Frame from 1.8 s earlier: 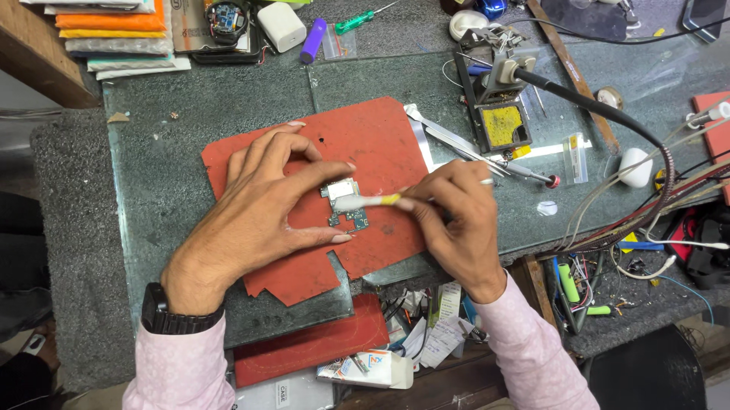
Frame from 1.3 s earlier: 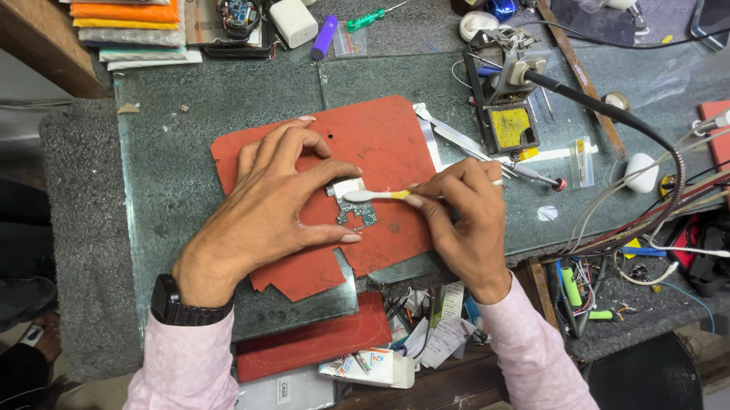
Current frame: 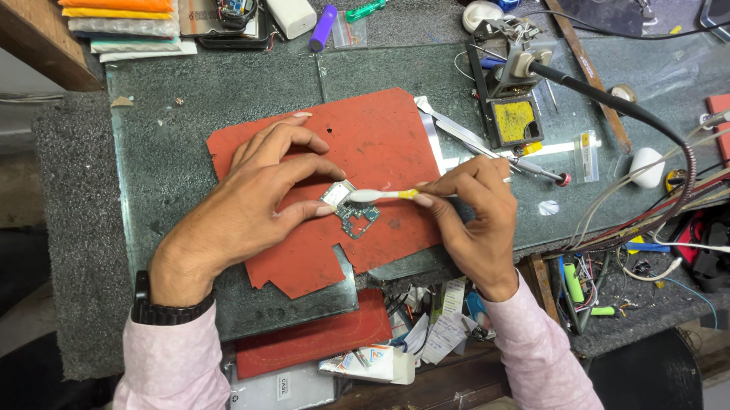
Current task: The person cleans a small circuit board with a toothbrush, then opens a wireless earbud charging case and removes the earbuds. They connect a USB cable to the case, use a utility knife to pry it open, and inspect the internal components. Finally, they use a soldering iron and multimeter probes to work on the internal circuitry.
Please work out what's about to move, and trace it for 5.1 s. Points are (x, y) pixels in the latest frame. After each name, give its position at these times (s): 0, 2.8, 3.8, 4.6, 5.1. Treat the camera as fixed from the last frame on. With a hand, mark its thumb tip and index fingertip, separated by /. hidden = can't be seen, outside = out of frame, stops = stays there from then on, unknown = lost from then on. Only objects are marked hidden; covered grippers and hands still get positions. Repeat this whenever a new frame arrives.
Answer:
white and yellow toothbrush: (411, 194) (410, 194) (408, 202) (449, 163) hidden
small circuit board: (351, 210) (358, 199) (358, 199) (358, 199) (390, 142)
white earbud charging case: (482, 17) (482, 17) (497, 17) (329, 129) (337, 196)
left hand: (334, 220)/(339, 183) outside (473, 23)/(510, 5) (323, 153)/(327, 93) (335, 219)/(324, 177)
right hand: (424, 193)/(427, 190) (421, 198)/(428, 192) (421, 204)/(424, 200) (436, 167)/(446, 150) (382, 153)/(398, 129)

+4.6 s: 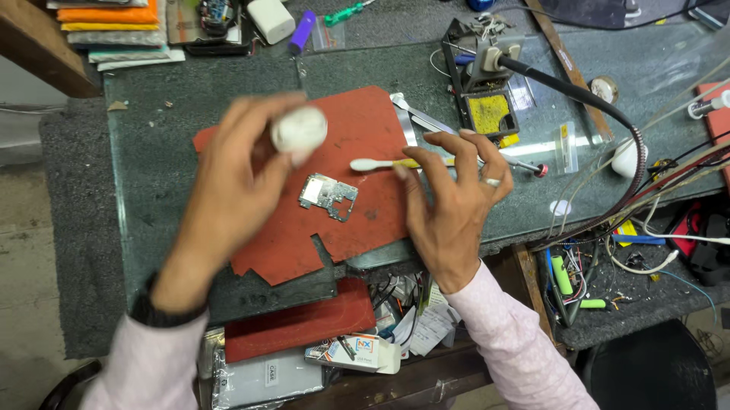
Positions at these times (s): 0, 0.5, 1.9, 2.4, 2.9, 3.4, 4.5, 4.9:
white and yellow toothbrush: (415, 163) hidden (427, 128) stops
small circuit board: (327, 196) (364, 141) (383, 114) stops
white earbud charging case: (299, 130) (302, 201) (307, 196) stops
white wireless earbud: hidden hidden (308, 201) (304, 204) (275, 185) (276, 182) (276, 171) (276, 171)
white wireless earbud: hidden hidden (335, 198) (351, 182) (364, 177) (368, 176) (336, 221) (360, 194)
left hand: (294, 153)/(293, 97) (306, 215)/(295, 175) (314, 220)/(298, 185) (302, 215)/(295, 192) (271, 193)/(257, 180) (277, 195)/(261, 172) (316, 227)/(311, 211) (308, 213)/(292, 183)
right hand: (401, 166)/(410, 150) (353, 153)/(366, 130) (339, 205)/(327, 183) (352, 186)/(344, 172) (368, 183)/(366, 165) (374, 181)/(366, 165) (349, 215)/(335, 206) (364, 201)/(362, 182)

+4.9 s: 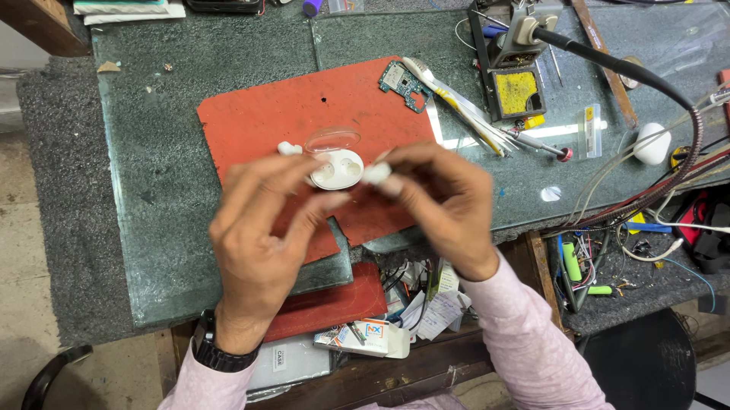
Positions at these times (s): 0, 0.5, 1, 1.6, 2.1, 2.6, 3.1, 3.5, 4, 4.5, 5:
white earbud charging case: (336, 169) (336, 169) (366, 171) (372, 193) (347, 193) (321, 176) (310, 184) (317, 179) (317, 187) (346, 207) (318, 202)
white wireless earbud: (376, 173) (384, 143) stops
beige braided USB cable: hidden hidden hidden (653, 214) (607, 280) (544, 370) (484, 233) (479, 232) (479, 228) (473, 210) (478, 213)
left hand: (332, 194)/(317, 160) (314, 182)/(299, 128) (350, 203)/(349, 168) (363, 208)/(356, 171) (338, 204)/(344, 173) (330, 189)/(313, 146) (299, 186)/(319, 139) (307, 187)/(325, 141) (317, 197)/(326, 149) (372, 252)/(350, 169) (357, 239)/(330, 154)
right hand: (390, 181)/(388, 160) (386, 162)/(391, 136) (447, 178)/(428, 156) (628, 197)/(639, 209) unknown

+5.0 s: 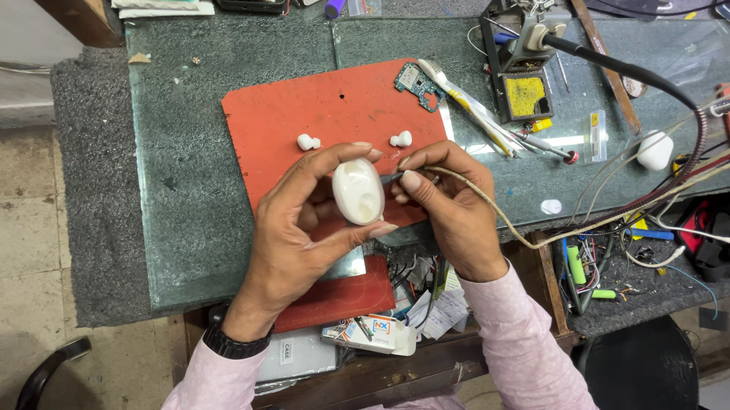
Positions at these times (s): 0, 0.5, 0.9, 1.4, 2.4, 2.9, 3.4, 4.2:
white earbud charging case: (358, 191) (337, 176) (339, 173) (372, 192) (346, 185) (352, 194) (354, 198) (359, 198)
beige braided USB cable: (498, 213) (503, 212) (501, 217) (473, 235) (517, 228) (505, 239) (487, 241) (490, 224)
left hand: (386, 232)/(364, 149) (372, 209)/(339, 129) (373, 205)/(336, 127) (377, 221)/(375, 156) (367, 211)/(356, 159) (365, 220)/(367, 172) (360, 223)/(376, 164) (392, 240)/(369, 155)
right hand: (408, 177)/(409, 167) (419, 168)/(420, 159) (424, 167)/(416, 155) (382, 211)/(380, 164) (442, 185)/(429, 167) (419, 195)/(419, 184) (411, 191)/(408, 182) (399, 182)/(396, 175)

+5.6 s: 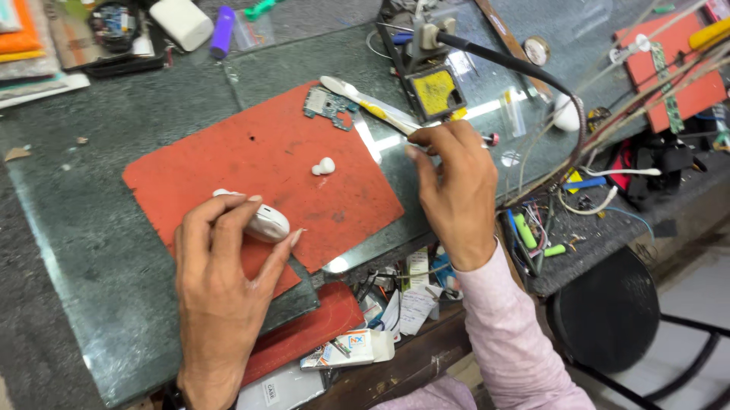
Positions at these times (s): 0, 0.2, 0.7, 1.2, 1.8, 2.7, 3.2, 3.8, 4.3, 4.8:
white earbud charging case: (266, 222) (272, 220) (270, 213) (270, 213) (264, 220) (263, 233) (269, 232) (266, 236) (298, 248) (288, 238)
blue-handled utility knife: hidden hidden hidden hidden hidden (293, 238) (295, 238) (345, 251) (362, 235) (332, 207)
left hand: (291, 239)/(254, 202) (294, 235)/(260, 198) (298, 232)/(263, 198) (297, 229)/(261, 200) (286, 239)/(253, 200) (283, 243)/(247, 216) (285, 244)/(252, 216) (272, 242)/(252, 202) (278, 258)/(275, 213) (303, 259)/(276, 203)
right hand: (408, 151)/(415, 140) (424, 204)/(429, 195) (528, 232)/(527, 250) (608, 226)/(608, 228) (596, 203)/(598, 198) (305, 242)/(295, 225) (303, 241)/(295, 224) (292, 269)/(288, 214) (307, 269)/(291, 216) (300, 222)/(294, 180)

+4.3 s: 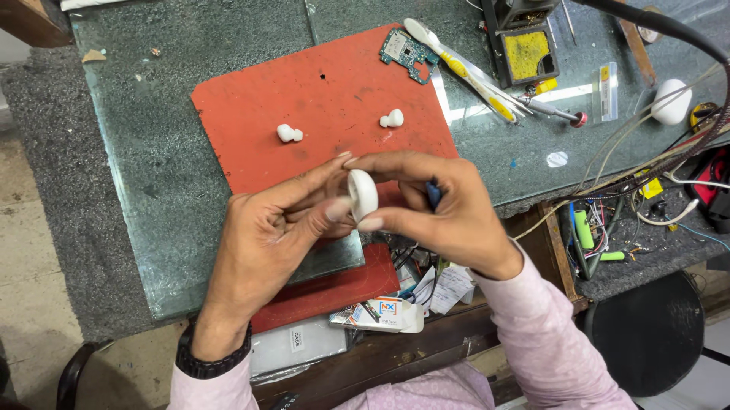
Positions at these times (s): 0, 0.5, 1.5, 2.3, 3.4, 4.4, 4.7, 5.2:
white earbud charging case: (362, 196) (355, 184) (342, 169) (344, 167) (344, 171) stops
blue-handled utility knife: (433, 195) (406, 159) (393, 180) (415, 187) (400, 187) (397, 191) (363, 172) (415, 203)
left hand: (340, 203)/(342, 155) (365, 209)/(350, 143) (353, 187)/(326, 138) (358, 185)/(331, 143) (356, 189)/(335, 145) (353, 193)/(334, 148) (355, 197)/(336, 151) (359, 189)/(331, 144)
right hand: (369, 220)/(361, 161) (369, 169)/(370, 123) (369, 170)/(368, 151) (386, 172)/(392, 158) (371, 177)/(372, 167) (371, 182)/(367, 168) (368, 181)/(367, 174) (382, 185)/(386, 174)

